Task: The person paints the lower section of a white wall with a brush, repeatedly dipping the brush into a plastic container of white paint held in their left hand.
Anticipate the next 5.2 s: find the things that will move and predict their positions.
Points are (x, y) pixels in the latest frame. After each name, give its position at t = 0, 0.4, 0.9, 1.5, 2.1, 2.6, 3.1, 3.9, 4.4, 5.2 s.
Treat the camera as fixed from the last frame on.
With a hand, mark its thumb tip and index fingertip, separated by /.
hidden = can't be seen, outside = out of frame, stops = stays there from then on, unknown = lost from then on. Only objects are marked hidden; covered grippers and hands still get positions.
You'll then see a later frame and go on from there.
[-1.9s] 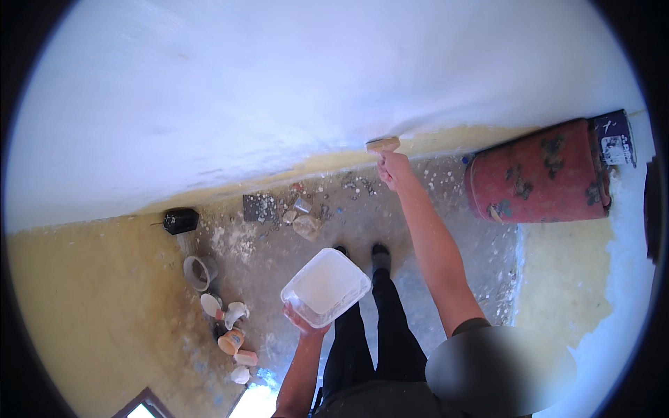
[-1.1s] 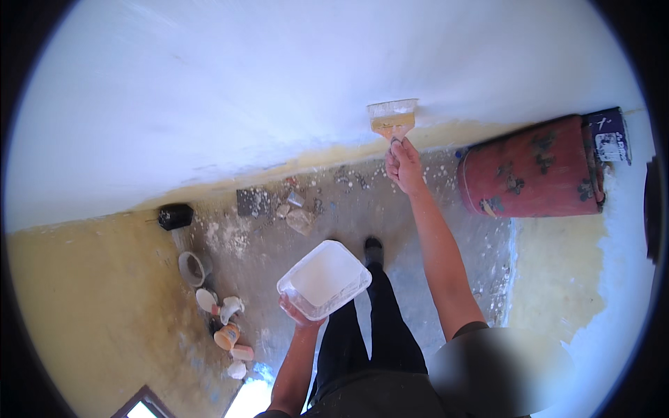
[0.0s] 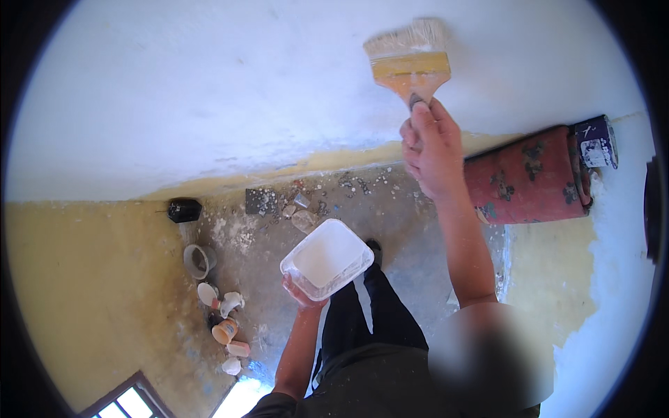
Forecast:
wide paintbrush with wooden handle: (412, 71) (374, 141) (364, 143) (438, 38) (387, 93) (396, 10) (413, 89) (430, 183) (500, 231) (472, 236)
white plastic paint container: (326, 259) (326, 274) (323, 269) (322, 262) (326, 258) (322, 251) (306, 252) (378, 239) (427, 219) (447, 203)
left hand: (284, 274)/(305, 249) (287, 286)/(305, 267) (284, 286)/(303, 264) (281, 275)/(302, 252) (281, 269)/(306, 245) (275, 262)/(298, 239) (271, 262)/(291, 239) (321, 261)/(338, 232) (391, 230)/(402, 204) (409, 209)/(429, 186)
right hand: (415, 109)/(403, 108) (371, 155)/(367, 157) (362, 153)/(359, 156) (446, 70)/(428, 69) (386, 108)/(379, 117) (400, 54)/(372, 56) (430, 102)/(435, 108) (422, 196)/(414, 194) (517, 254)/(516, 231) (496, 253)/(490, 231)

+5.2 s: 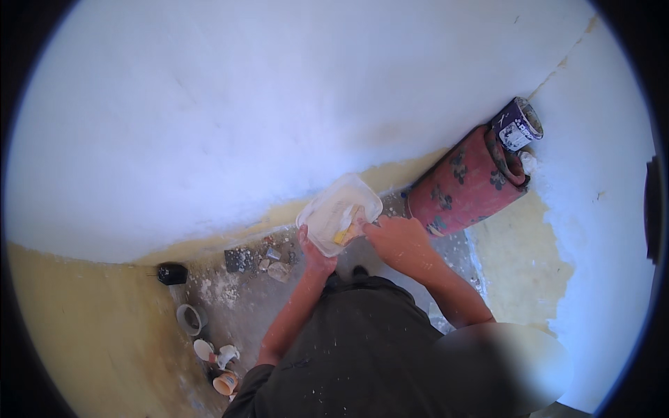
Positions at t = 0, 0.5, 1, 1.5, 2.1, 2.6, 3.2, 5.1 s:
wide paintbrush with wooden handle: (349, 229) (349, 204) (355, 193) (331, 183) (326, 145) (331, 195) (322, 124) (309, 199)
white plastic paint container: (338, 213) (312, 217) (312, 255) (315, 281) (314, 275) (316, 290) (311, 277) hidden
left hand: (304, 223)/(321, 205) (280, 224)/(296, 209) (280, 267)/(295, 253) (286, 294)/(298, 281) (283, 287)/(297, 273) (289, 301)/(302, 290) (280, 289)/(294, 272) unknown
right hand: (378, 238)/(368, 222) (363, 226)/(354, 221) (359, 206)/(358, 208) (331, 188)/(331, 192) (331, 163)/(328, 163) (331, 201)/(332, 204) (329, 150)/(322, 148) (313, 205)/(314, 208)

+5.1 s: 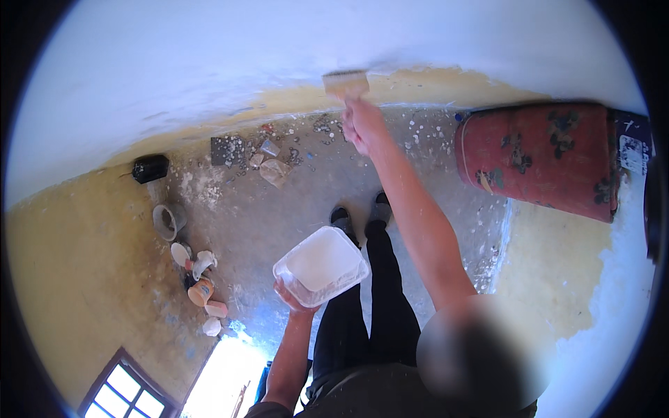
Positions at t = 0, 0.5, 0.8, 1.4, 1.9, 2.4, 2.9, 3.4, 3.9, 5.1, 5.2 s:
wide paintbrush with wooden handle: (347, 88) (361, 22) (358, 94) outside (409, 95) hidden (432, 122) (440, 297) (479, 273) hidden hidden
white plastic paint container: hidden hidden hidden (328, 259) (331, 259) (340, 263) (337, 257) (415, 238) (426, 211) (345, 218) (347, 219)
right hand: (352, 100)/(351, 105) (366, 70)/(358, 56) (361, 109)/(359, 112) (491, 52)/(477, 37) (408, 103)/(405, 108) unknown

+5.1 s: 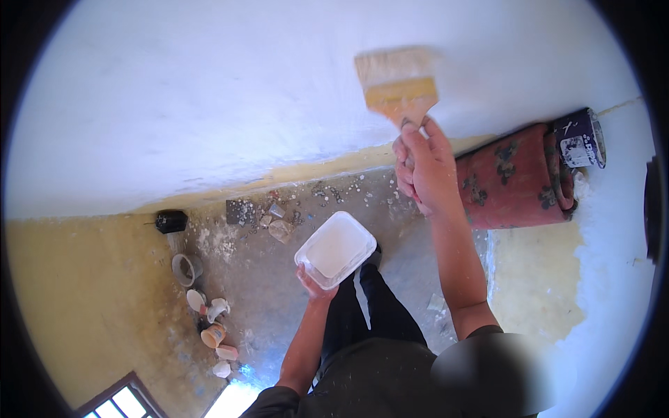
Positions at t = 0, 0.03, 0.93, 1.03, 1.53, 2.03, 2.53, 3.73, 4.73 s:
wide paintbrush with wooden handle: (400, 93) (407, 83) (370, 135) (375, 120) (372, 128) (377, 160) (377, 90) (407, 109) (398, 142)
white plastic paint container: (336, 250) (337, 250) (331, 260) (334, 259) (335, 257) (336, 260) (337, 258) (336, 259) (335, 266)
left hand: (299, 265)/(317, 243) (300, 264)/(318, 242) (296, 276)/(312, 255) (297, 273)/(314, 251) (299, 271)/(316, 248) (299, 274)/(315, 253) (299, 272)/(317, 249) (295, 274)/(313, 249) (296, 282)/(315, 259)
right hand: (406, 127)/(400, 123) (412, 122)/(404, 115) (372, 148)/(371, 145) (380, 137)/(377, 131) (374, 148)/(371, 134) (373, 169)/(373, 171) (382, 121)/(377, 111) (411, 120)/(405, 117) (392, 143)/(390, 151)

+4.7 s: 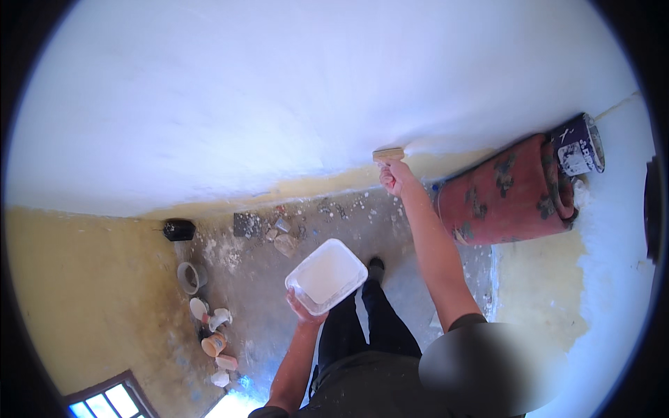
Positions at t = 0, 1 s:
wide paintbrush with wooden handle: (389, 157) (431, 264)
left hand: (287, 289)/(308, 269) (291, 275)/(315, 256)
right hand: (383, 158)/(381, 165) (430, 286)/(428, 278)

